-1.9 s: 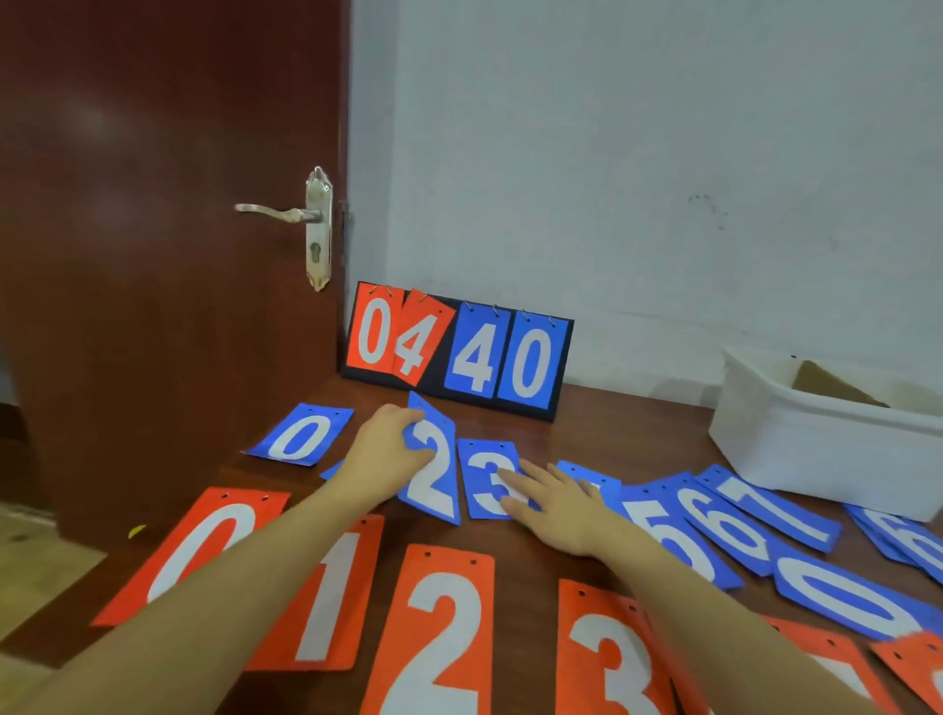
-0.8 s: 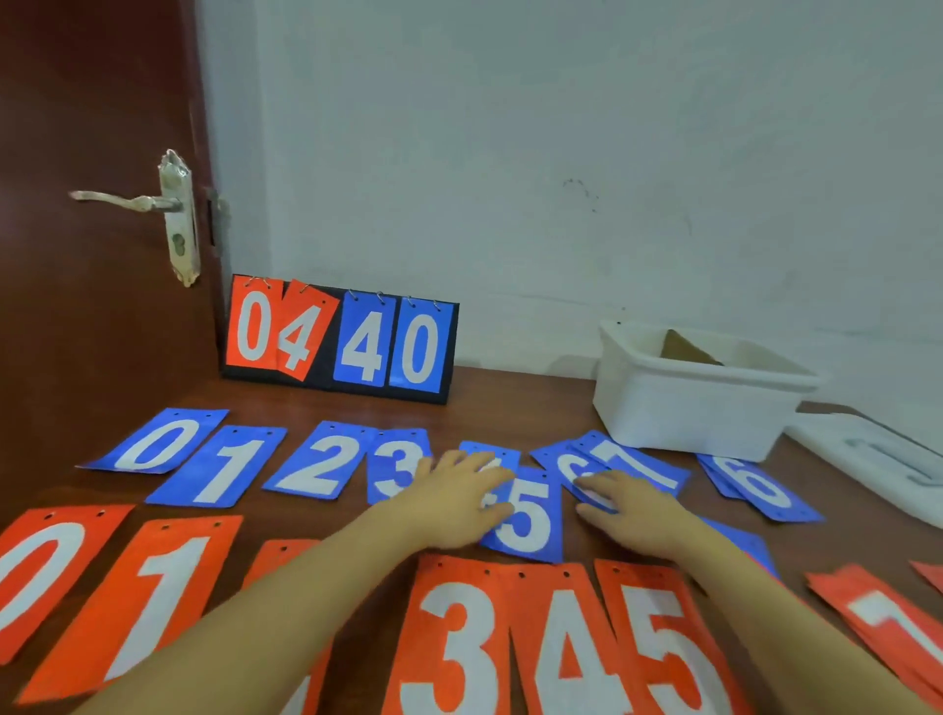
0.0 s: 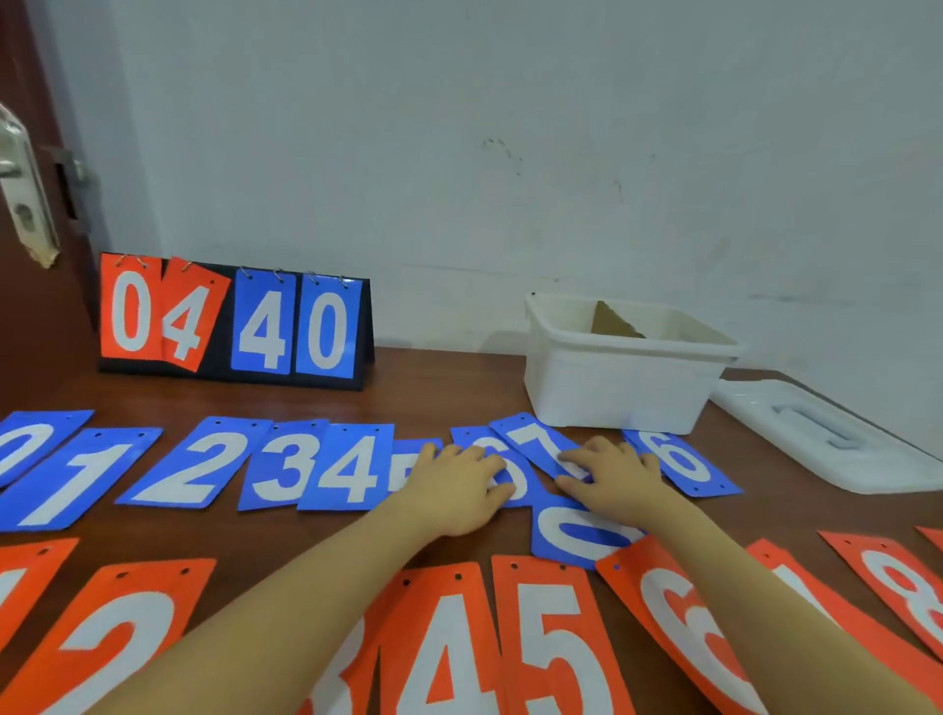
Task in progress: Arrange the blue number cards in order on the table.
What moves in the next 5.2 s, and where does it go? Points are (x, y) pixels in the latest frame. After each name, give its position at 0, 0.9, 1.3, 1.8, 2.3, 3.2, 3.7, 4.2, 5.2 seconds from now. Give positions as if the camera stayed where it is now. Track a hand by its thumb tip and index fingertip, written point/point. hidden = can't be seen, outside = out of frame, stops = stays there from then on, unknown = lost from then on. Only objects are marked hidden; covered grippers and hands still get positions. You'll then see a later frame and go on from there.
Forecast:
blue 0 card: (579, 534) (651, 443) (646, 418) (627, 444) (319, 394) (39, 427) outside stops
blue 5 card: (408, 466) (415, 484) stops
blue 7 card: (541, 444) (555, 454) (564, 483) (564, 483) (564, 483) (564, 483) (557, 486) (573, 486) (573, 486)
blue 8 card: (637, 461) (637, 461) (637, 461) (637, 461) (637, 461) (637, 461) (637, 461) (637, 461) (658, 471)
blue 9 card: (682, 461) (682, 461) (682, 461) (682, 461) (682, 461) (682, 461) (682, 461) (656, 471) (602, 406)
left hand: (509, 481)/(500, 458) (577, 484)/(581, 477) (599, 438)/(570, 398) (582, 406)/(575, 373) (313, 409)/(274, 344) outside (468, 425)/(470, 400) (607, 428)/(598, 388) (591, 399)/(586, 363)
right hand: (555, 471)/(558, 450) (678, 414)/(689, 401) (677, 399)/(709, 362) (640, 425)/(671, 356) (357, 392)/(361, 338) (108, 440)/(122, 411) (547, 441)/(554, 442) (661, 473)/(653, 477) (651, 465)/(700, 469)

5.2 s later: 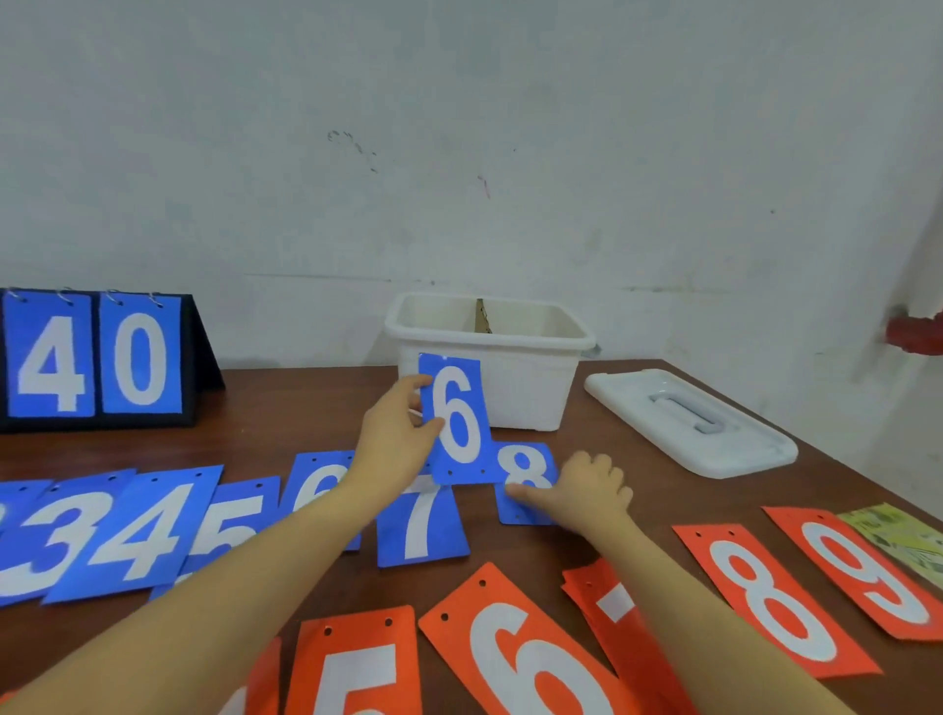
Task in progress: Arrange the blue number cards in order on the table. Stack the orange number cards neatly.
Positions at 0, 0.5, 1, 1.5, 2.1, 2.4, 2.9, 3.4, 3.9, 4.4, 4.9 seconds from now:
blue 8 card: (525, 481) (534, 425) (524, 401) (545, 512) (498, 477) (517, 490) (520, 486) (520, 477) stops
blue 9 card: (458, 419) (449, 426) (481, 480) (488, 515) (575, 432) (580, 466) (584, 460) (597, 473) stops
left hand: (439, 413)/(433, 374) (425, 429)/(423, 372) (456, 440)/(478, 412) (497, 427)/(511, 403) (493, 466)/(477, 448) (524, 505)/(507, 465) (528, 515)/(526, 481) (294, 545)/(309, 495) outside outside outside
right hand: (513, 476)/(567, 473) (567, 429)/(566, 397) (574, 447)/(552, 423) (547, 456)/(544, 460) (631, 437)/(634, 408) (612, 479)/(620, 479) (576, 490)/(577, 474) (382, 524)/(384, 513) outside unknown

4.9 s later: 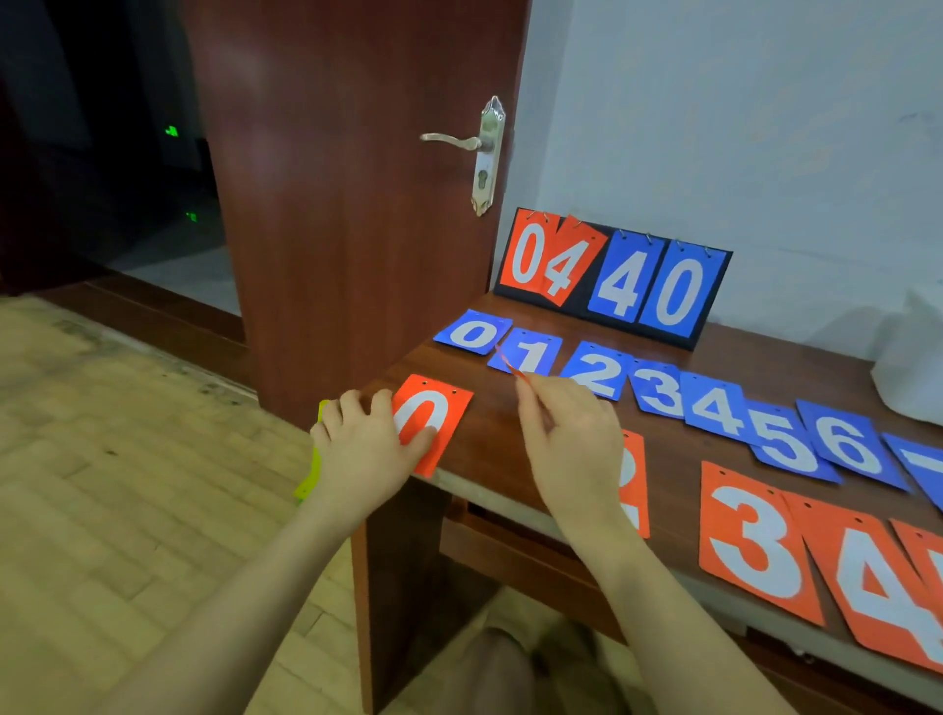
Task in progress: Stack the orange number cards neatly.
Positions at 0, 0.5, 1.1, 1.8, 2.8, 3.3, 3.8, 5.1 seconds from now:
orange 0 card: (426, 417) (390, 434) (481, 440) hidden hidden hidden hidden hidden
orange 1 card: (513, 369) (434, 432) (513, 434) (525, 425) hidden hidden hidden hidden
orange 2 card: (634, 484) (634, 484) (594, 475) (586, 446) (665, 422) (650, 462) hidden hidden
orange 3 card: (756, 541) (756, 541) (756, 541) (756, 541) (728, 539) (720, 469) (727, 491) (678, 443)
orange 4 card: (869, 582) (869, 582) (869, 582) (869, 582) (869, 582) (869, 582) (869, 582) (834, 489)
left hand: (434, 424)/(388, 389) (397, 416)/(375, 390) (482, 429)/(476, 391) (555, 430)/(534, 378) (636, 412)/(610, 361) (626, 433)/(595, 382) (736, 475)/(710, 423) (684, 421)/(671, 377)
right hand: (521, 386)/(516, 382) (437, 463)/(422, 453) (591, 472)/(629, 453) (575, 434)/(594, 393) (718, 511)/(710, 504) (784, 497)/(754, 483) (791, 542)/(743, 521) (830, 453)/(872, 410)

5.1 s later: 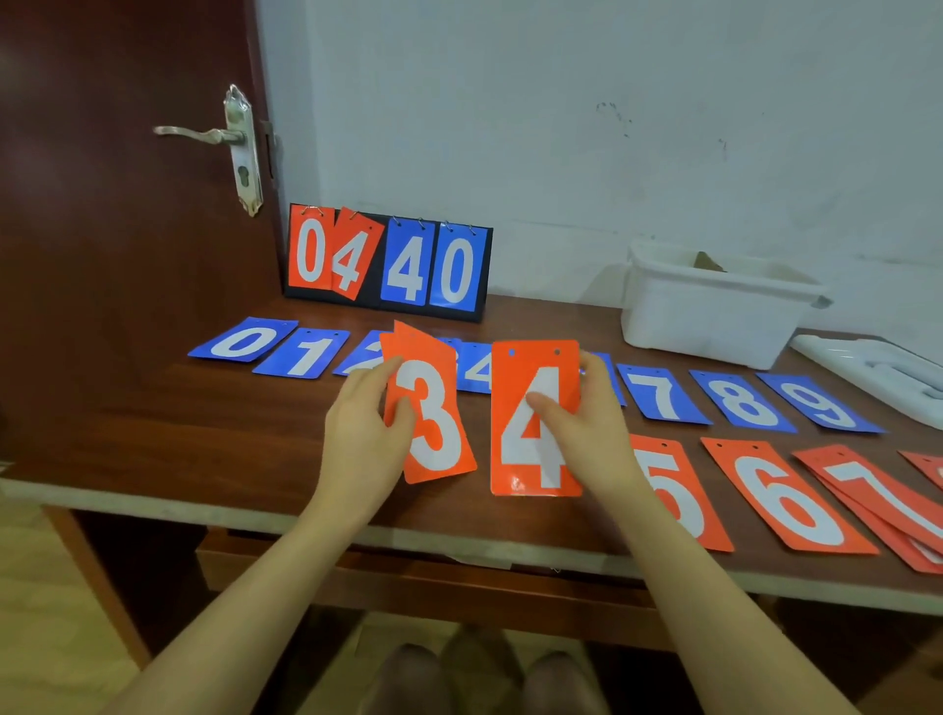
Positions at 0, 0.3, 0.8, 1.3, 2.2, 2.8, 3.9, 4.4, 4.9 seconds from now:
orange 4 card: (533, 417) (542, 410) (560, 426) hidden hidden hidden hidden hidden hidden
orange 5 card: (681, 491) (681, 491) (647, 482) (617, 410) (650, 416) hidden hidden hidden hidden
orange 6 card: (785, 495) (785, 495) (785, 495) (785, 495) (768, 413) (773, 408) (729, 413) (709, 405) hidden
orange 7 cards: (877, 501) (877, 501) (877, 501) (877, 501) (877, 501) (859, 474) (822, 481) (799, 470) (835, 409)
left hand: (408, 386)/(397, 346) (521, 406)/(505, 348) (537, 408)/(528, 356) (599, 391)/(576, 329) (637, 392)/(621, 334) (744, 388)/(734, 326) (706, 392)/(692, 337) (685, 387)/(669, 333) (808, 394)/(778, 330)
right hand: (533, 387)/(563, 344) (546, 379)/(584, 340) (625, 464)/(680, 445) (653, 373)/(664, 369) (806, 403)/(829, 395) (858, 454)/(871, 448) (843, 476)/(888, 485) (803, 451)/(837, 449) (843, 391)/(871, 401)

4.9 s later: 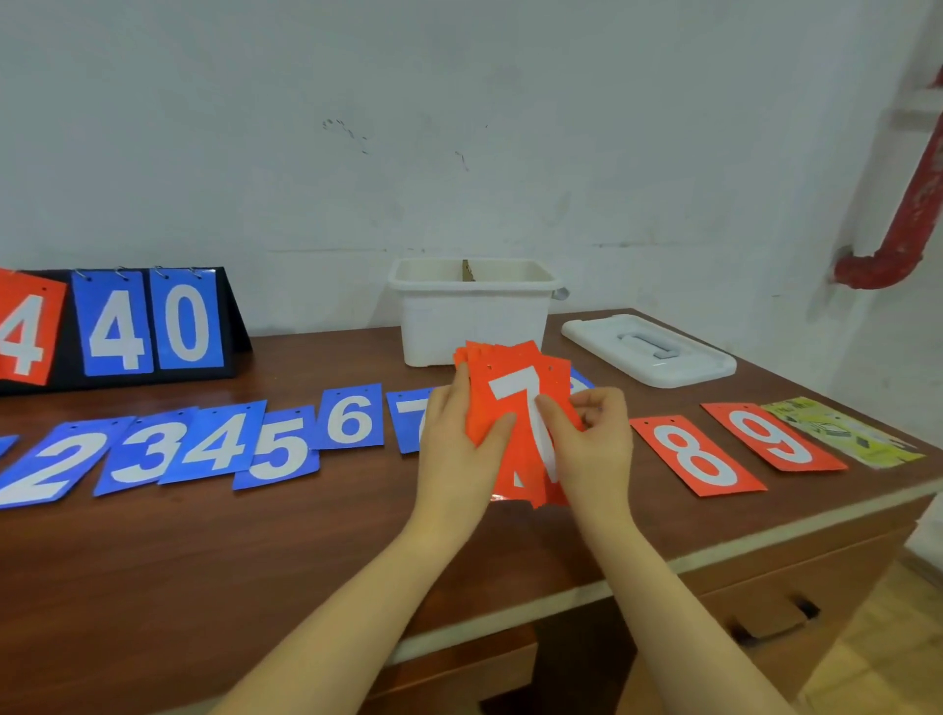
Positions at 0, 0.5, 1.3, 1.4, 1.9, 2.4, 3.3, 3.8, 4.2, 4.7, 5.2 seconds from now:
orange 7 cards: (517, 420) (591, 435) hidden hidden hidden hidden hidden hidden hidden hidden hidden
orange 8 card: (695, 454) (669, 441) (610, 400) (608, 406) (626, 416) (579, 408) (502, 428) hidden hidden hidden hidden
orange 9 card: (771, 436) (771, 436) (771, 436) (771, 436) (683, 426) (643, 437) (606, 426) (434, 417) (436, 460) (441, 490) (441, 475)
left hand: (507, 404)/(473, 345) (559, 415)/(534, 356) (566, 389)/(544, 338) (586, 390)/(567, 338) (601, 397)/(582, 346) (554, 389)/(532, 336) (476, 406)/(453, 350) (410, 405)/(399, 332) (424, 432)/(420, 401) (431, 445)/(419, 421) (408, 460)/(401, 412)
right hand: (544, 391)/(565, 396) (671, 448)/(700, 434) (637, 397)/(649, 381) (629, 407)/(638, 391) (699, 425)/(697, 439) (643, 437)/(680, 422) (638, 416)/(648, 397) (485, 408)/(518, 383) (437, 400)/(471, 379) (486, 415)/(495, 407) (481, 435)/(491, 413)

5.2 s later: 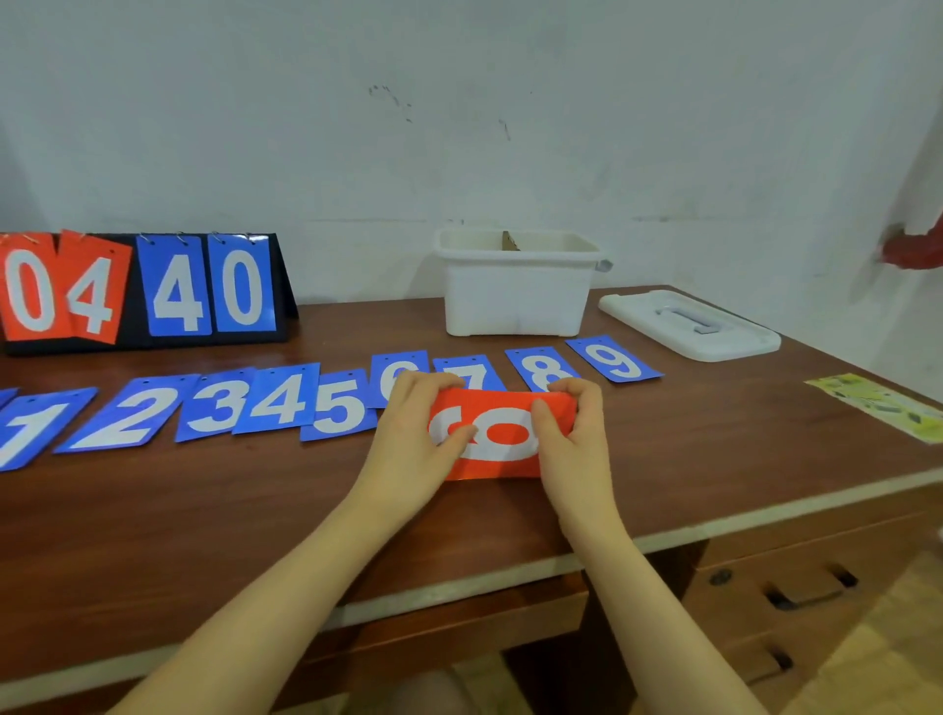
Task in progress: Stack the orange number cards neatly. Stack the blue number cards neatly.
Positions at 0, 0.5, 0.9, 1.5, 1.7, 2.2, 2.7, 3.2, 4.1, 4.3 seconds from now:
blue 1 card: (32, 429) (32, 429) (32, 429) (32, 429) (32, 429) (34, 438) (67, 446) (54, 369) (26, 364) (44, 353)
orange 9 card: (498, 433) (496, 435) (344, 424) (98, 553) (96, 560) (99, 570) stops
left hand: (471, 416)/(464, 371) (457, 422)/(454, 384) (330, 404)/(326, 335) (74, 532)/(58, 493) (62, 519)/(43, 470) outside outside outside outside outside
right hand: (541, 395)/(551, 374) (536, 409)/(545, 360) (394, 367)/(403, 310) (126, 506)/(154, 449) (108, 504)/(147, 443) outside/(14, 411) outside/(83, 420) outside/(20, 340) outside/(30, 323) (48, 318)/(77, 336)

